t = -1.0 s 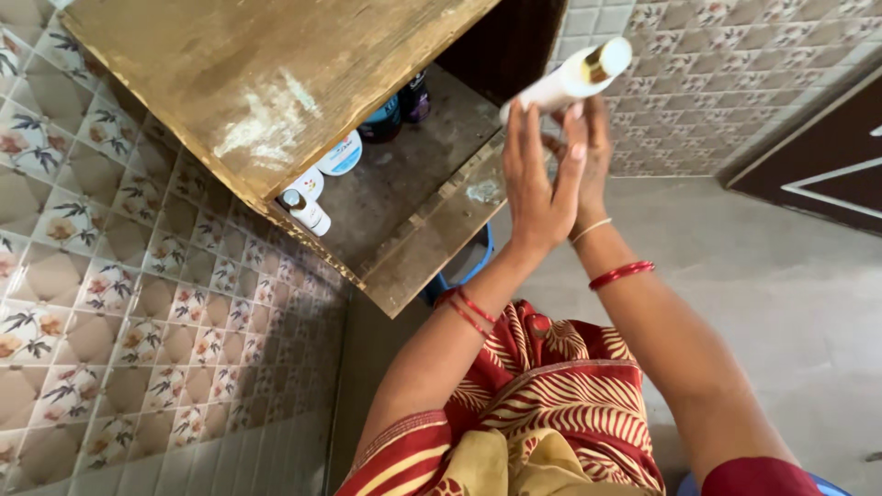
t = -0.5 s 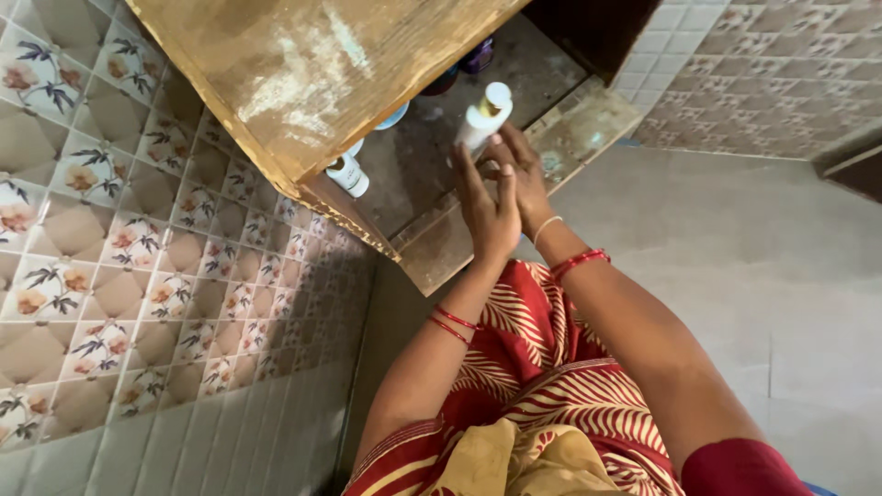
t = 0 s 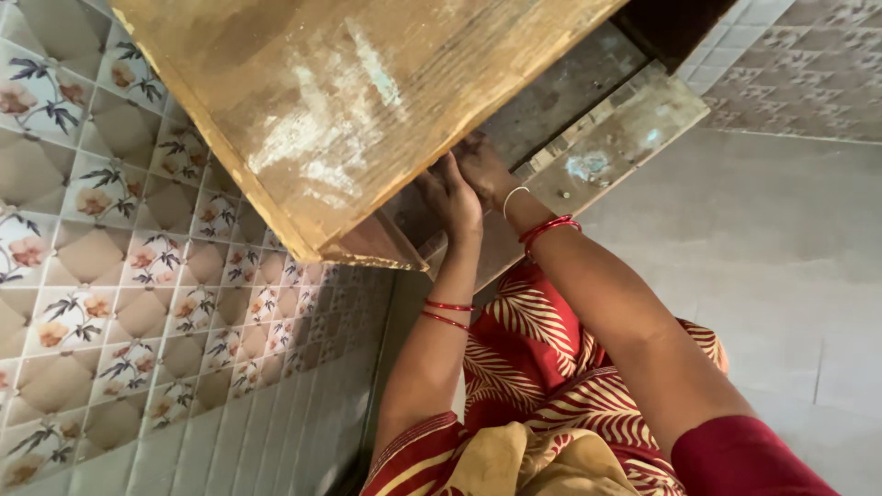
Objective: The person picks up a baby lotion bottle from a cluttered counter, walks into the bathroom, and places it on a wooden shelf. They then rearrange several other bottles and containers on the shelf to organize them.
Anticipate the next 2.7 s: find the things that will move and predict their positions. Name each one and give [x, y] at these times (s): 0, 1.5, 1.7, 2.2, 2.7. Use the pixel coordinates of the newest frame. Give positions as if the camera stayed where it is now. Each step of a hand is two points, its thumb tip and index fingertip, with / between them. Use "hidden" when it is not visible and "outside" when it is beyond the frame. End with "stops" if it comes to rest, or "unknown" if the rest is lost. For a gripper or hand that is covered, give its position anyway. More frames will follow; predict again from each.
left hand: [446, 153]/[414, 145] [453, 179]/[435, 163] [487, 195]/[479, 168] [639, 208]/[678, 182] [764, 186]/[802, 183]
right hand: [442, 170]/[436, 149] [477, 164]/[471, 148] [547, 178]/[533, 158] [835, 259]/[776, 232] outside

